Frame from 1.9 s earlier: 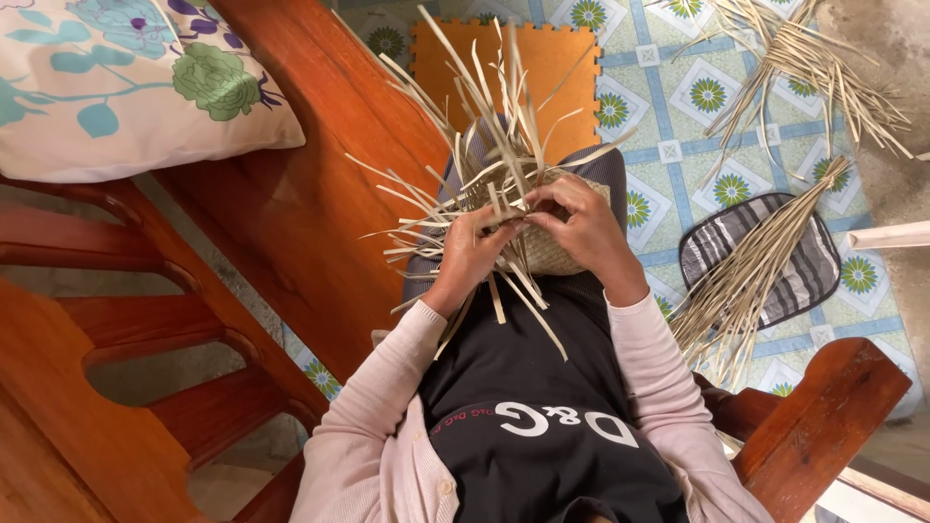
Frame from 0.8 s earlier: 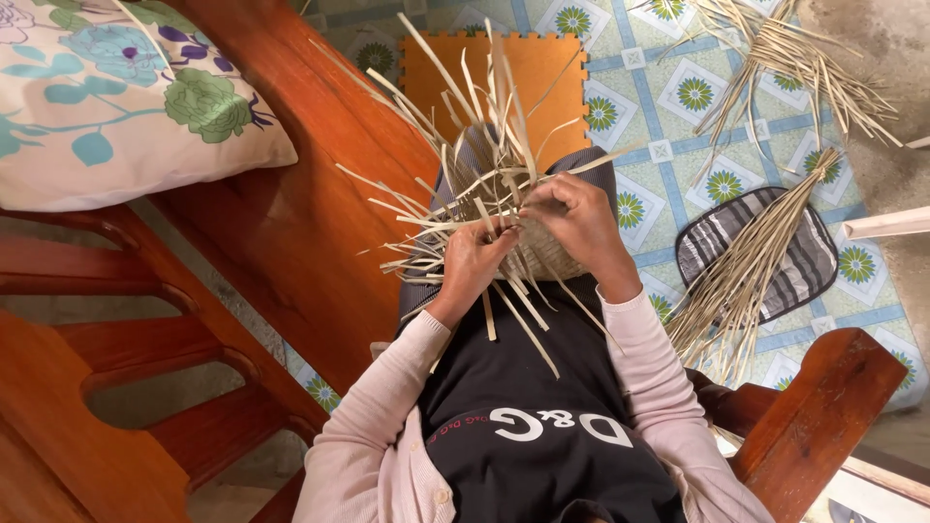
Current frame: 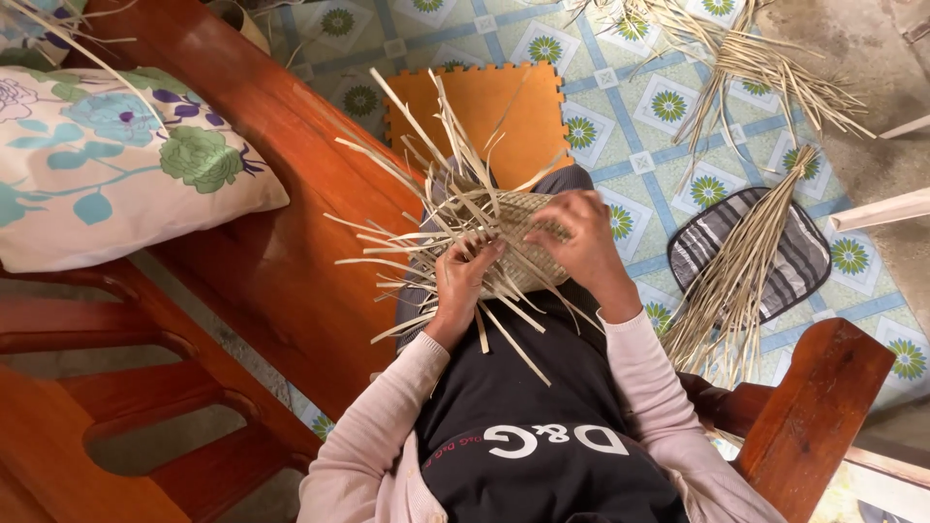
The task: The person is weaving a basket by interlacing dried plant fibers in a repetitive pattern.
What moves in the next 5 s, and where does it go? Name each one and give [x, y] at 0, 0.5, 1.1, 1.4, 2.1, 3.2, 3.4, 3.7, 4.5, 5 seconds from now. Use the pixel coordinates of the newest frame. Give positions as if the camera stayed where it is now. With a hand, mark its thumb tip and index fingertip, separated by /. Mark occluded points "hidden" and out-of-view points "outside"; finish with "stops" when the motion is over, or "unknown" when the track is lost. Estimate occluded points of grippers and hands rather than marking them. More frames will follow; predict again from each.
partly woven straw basket: [497, 237] [482, 225] [469, 242] [472, 244] [479, 240] [479, 236] [476, 237] [476, 231] [473, 236] [469, 234]
left hand: [510, 239]/[500, 237] [489, 221]/[489, 217] [490, 270]/[490, 251] [492, 268]/[492, 256] [473, 237]/[476, 260] [456, 260]/[450, 264] [451, 257]/[450, 262] [454, 256]/[454, 262] [452, 262]/[456, 257] [462, 255]/[466, 250]
right hand: [524, 240]/[535, 222] [533, 254]/[547, 201] [509, 253]/[493, 234] [505, 256]/[496, 247] [466, 301]/[485, 245] [474, 282]/[464, 244] [504, 249]/[498, 221] [481, 265]/[464, 255] [459, 248]/[468, 241] [473, 251]/[463, 250]

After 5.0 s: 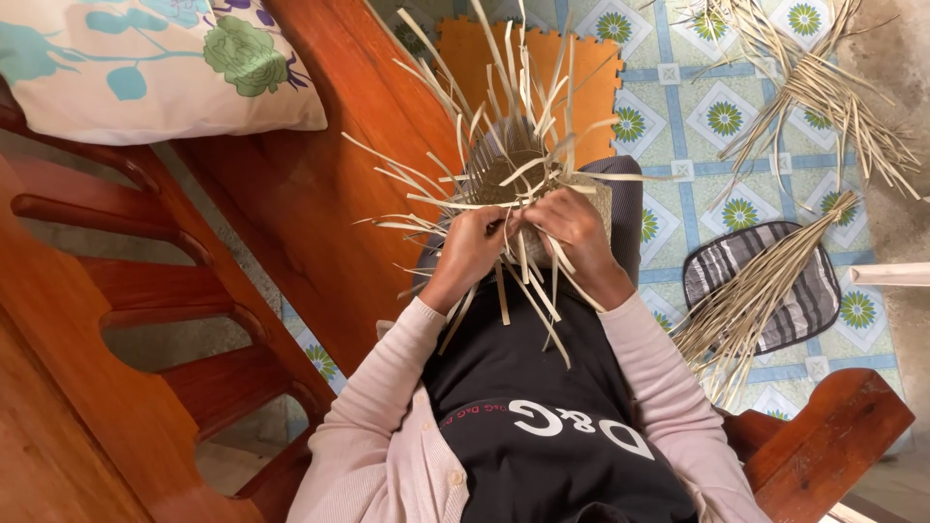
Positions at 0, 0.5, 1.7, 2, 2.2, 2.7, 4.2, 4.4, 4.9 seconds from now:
left hand: [512, 220]/[516, 216] [511, 218]/[514, 219] [526, 225]/[515, 223] [526, 220]/[520, 222] [533, 219]/[523, 236] [534, 219]/[527, 226] [535, 223]/[527, 223] [534, 219]/[527, 221] [532, 211]/[509, 242]
right hand: [528, 219]/[517, 215] [523, 229]/[521, 225] [531, 205]/[543, 193] [543, 230]/[543, 227] [550, 231]/[546, 227] [537, 212]/[546, 191] [551, 233]/[549, 215] [561, 280]/[570, 264] [520, 253]/[534, 199]

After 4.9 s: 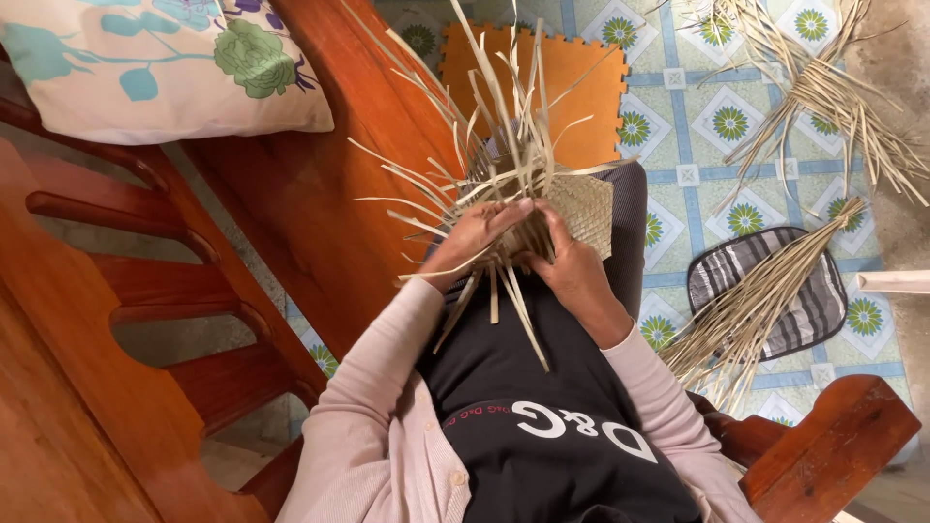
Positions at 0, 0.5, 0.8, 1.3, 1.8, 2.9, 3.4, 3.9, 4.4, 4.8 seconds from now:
left hand: [536, 211]/[514, 242] [507, 214]/[503, 214] [510, 209]/[495, 211] [520, 220]/[518, 224] [517, 224]/[513, 227] [524, 210]/[527, 205] [535, 217]/[531, 212] [531, 211]/[530, 213] [535, 214]/[531, 214] [547, 217]/[538, 225]
right hand: [524, 254]/[539, 199] [530, 250]/[527, 202] [524, 253]/[521, 204] [558, 228]/[555, 200] [522, 210]/[530, 201] [540, 236]/[532, 220] [533, 203]/[541, 195] [557, 215]/[541, 210] [543, 217]/[546, 209] [555, 215]/[552, 207]

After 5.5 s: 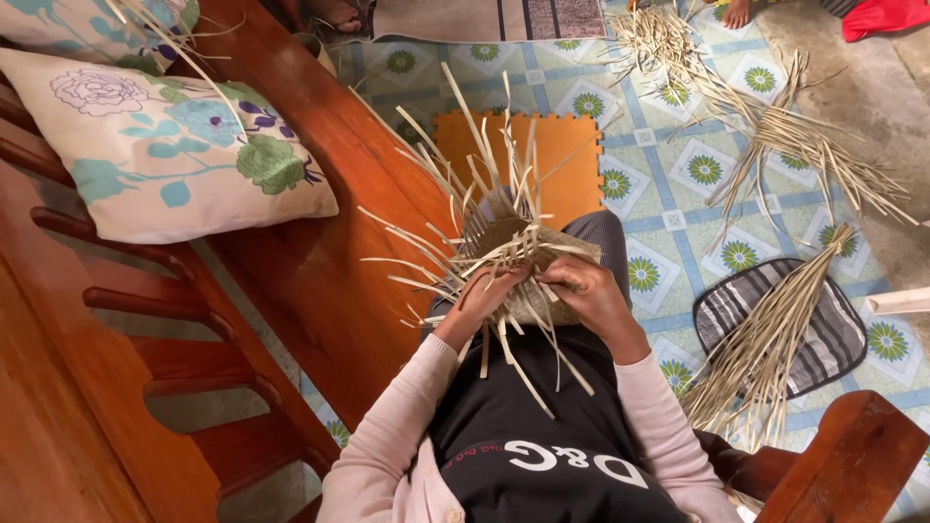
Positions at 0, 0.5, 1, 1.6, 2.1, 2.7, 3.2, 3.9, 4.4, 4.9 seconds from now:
left hand: [532, 263]/[535, 265] [525, 251]/[525, 259] [535, 280]/[527, 264] [525, 267]/[522, 264] [501, 278]/[493, 279] [494, 270]/[490, 279] [493, 265]/[492, 270] [492, 271]/[496, 267] [502, 270]/[499, 261] [508, 265]/[508, 268]
right hand: [543, 279]/[537, 273] [536, 281]/[531, 277] [536, 280]/[530, 254] [514, 305]/[530, 260] [512, 286]/[511, 257] [562, 235]/[564, 221] [537, 265]/[535, 247] [503, 281]/[505, 270] [504, 263]/[509, 251] [519, 268]/[510, 262]

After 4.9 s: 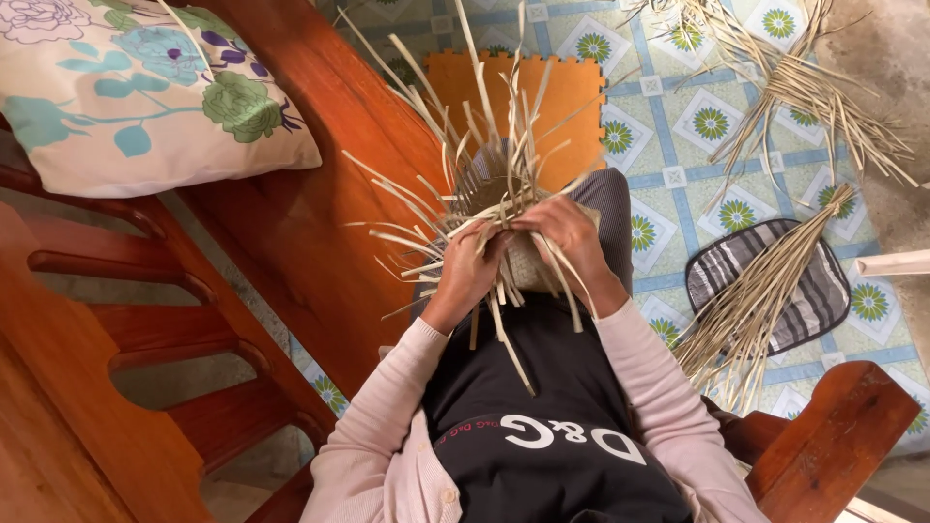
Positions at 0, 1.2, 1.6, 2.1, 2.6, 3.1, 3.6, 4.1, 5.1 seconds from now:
left hand: [509, 229]/[508, 231] [518, 237]/[512, 243] [520, 223]/[512, 249] [526, 232]/[518, 245] [517, 238]/[512, 242] [516, 242]/[512, 239] [525, 216]/[522, 233] [507, 242]/[491, 245] [497, 227]/[497, 230]
right hand: [521, 233]/[512, 226] [522, 243]/[521, 235] [533, 248]/[521, 242] [528, 226]/[530, 219] [534, 240]/[529, 223] [537, 239]/[532, 229] [506, 270]/[514, 239] [517, 260]/[517, 223] [520, 252]/[511, 235]

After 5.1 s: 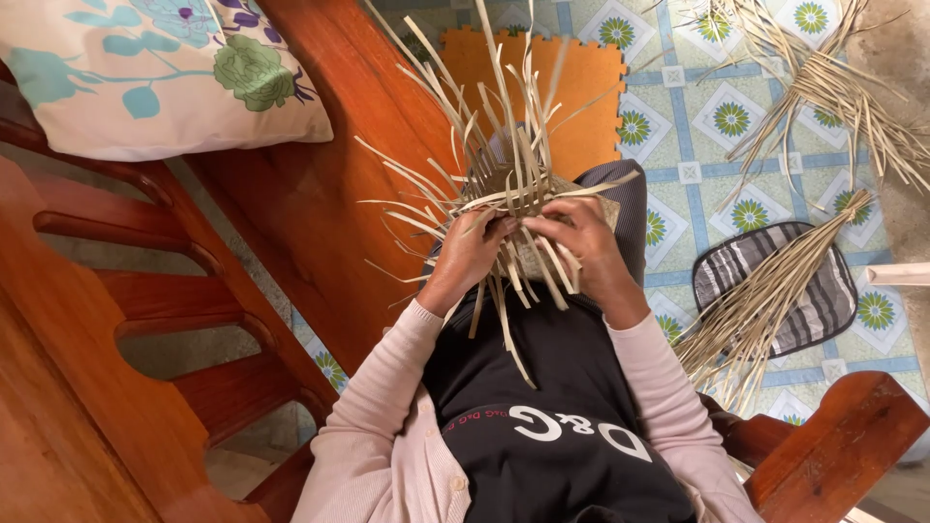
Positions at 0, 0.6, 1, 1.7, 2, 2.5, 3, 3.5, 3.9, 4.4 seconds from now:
left hand: [513, 214]/[512, 217] [505, 215]/[508, 218] [509, 215]/[506, 234] [512, 216]/[514, 219] [523, 218]/[527, 214] [536, 219]/[534, 226] [536, 225]/[531, 237] [550, 221]/[543, 234] [549, 221]/[539, 243] [556, 208]/[553, 204]
right hand: [536, 241]/[528, 222] [504, 210]/[514, 210] [520, 234]/[515, 227] [527, 235]/[523, 225] [532, 208]/[526, 203] [540, 226]/[531, 224] [542, 232]/[543, 221] [553, 211]/[554, 200] [562, 228]/[571, 220] [563, 258]/[565, 253]

